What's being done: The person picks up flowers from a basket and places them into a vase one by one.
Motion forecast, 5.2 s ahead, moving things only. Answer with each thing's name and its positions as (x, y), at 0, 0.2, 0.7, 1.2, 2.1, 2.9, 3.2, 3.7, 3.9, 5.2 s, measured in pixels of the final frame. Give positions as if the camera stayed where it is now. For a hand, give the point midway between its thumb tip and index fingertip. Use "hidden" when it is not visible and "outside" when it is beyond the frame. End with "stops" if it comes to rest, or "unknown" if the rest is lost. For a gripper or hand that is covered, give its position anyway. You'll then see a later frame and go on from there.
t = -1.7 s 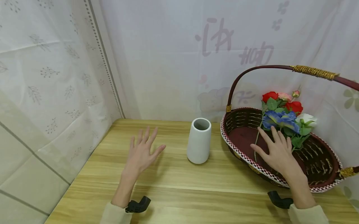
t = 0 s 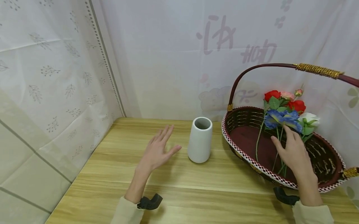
blue iris flower: (282, 123) (282, 123) (282, 123) (282, 123) (282, 123) (282, 123) (283, 121) (285, 120) (287, 119) (305, 114)
left hand: (172, 136) (174, 136) (177, 135) (181, 136) unknown
right hand: (276, 130) (276, 130) (279, 129) (279, 131) (280, 138) (280, 138) (279, 136) (277, 135) (278, 134) (290, 127)

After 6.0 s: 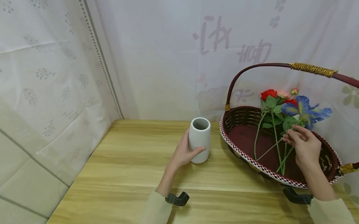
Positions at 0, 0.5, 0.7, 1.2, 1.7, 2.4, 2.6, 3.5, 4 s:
blue iris flower: (303, 115) (307, 111) (305, 109) (298, 105) (289, 104) (272, 97) (270, 96) (248, 82) (235, 72)
right hand: (288, 128) (290, 123) (287, 121) (280, 118) (272, 117) (258, 113) (256, 112) (239, 103) (227, 93)

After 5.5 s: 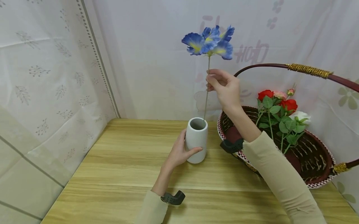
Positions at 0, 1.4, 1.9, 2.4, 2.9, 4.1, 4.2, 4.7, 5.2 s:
blue iris flower: (209, 50) (192, 69) (189, 75) (185, 83) (181, 92) (181, 103) (181, 103) (182, 105) (186, 113)
right hand: (203, 74) (192, 91) (190, 97) (188, 103) (185, 109) (185, 121) (185, 121) (184, 122) (186, 119)

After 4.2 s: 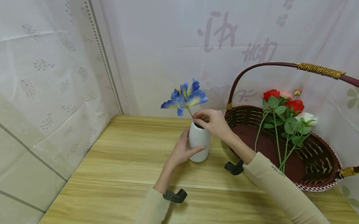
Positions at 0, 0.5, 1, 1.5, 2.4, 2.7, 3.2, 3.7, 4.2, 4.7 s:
blue iris flower: (185, 101) (186, 103) (190, 111) stops
right hand: (189, 120) (188, 120) (191, 118) (193, 118) (207, 115) (211, 117) (226, 118) (241, 116) (254, 114) (265, 112)

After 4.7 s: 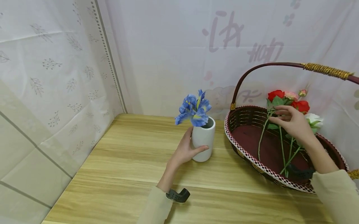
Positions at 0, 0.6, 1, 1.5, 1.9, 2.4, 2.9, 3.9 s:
long-stemmed red rose: (278, 112) (278, 112) (278, 112) (278, 112) (278, 112) (281, 116) (283, 115) (289, 108)
right hand: (270, 112) (280, 117) (280, 121) (279, 126) (279, 127) (279, 129) (280, 127) (285, 113)

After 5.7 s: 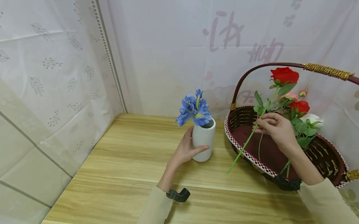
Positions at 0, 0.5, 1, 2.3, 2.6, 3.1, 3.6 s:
long-stemmed red rose: (263, 114) (255, 116) (248, 110) (247, 67) (252, 59) (253, 58) (240, 65)
right hand: (256, 120) (248, 124) (242, 120) (240, 76) (244, 67) (243, 64) (231, 73)

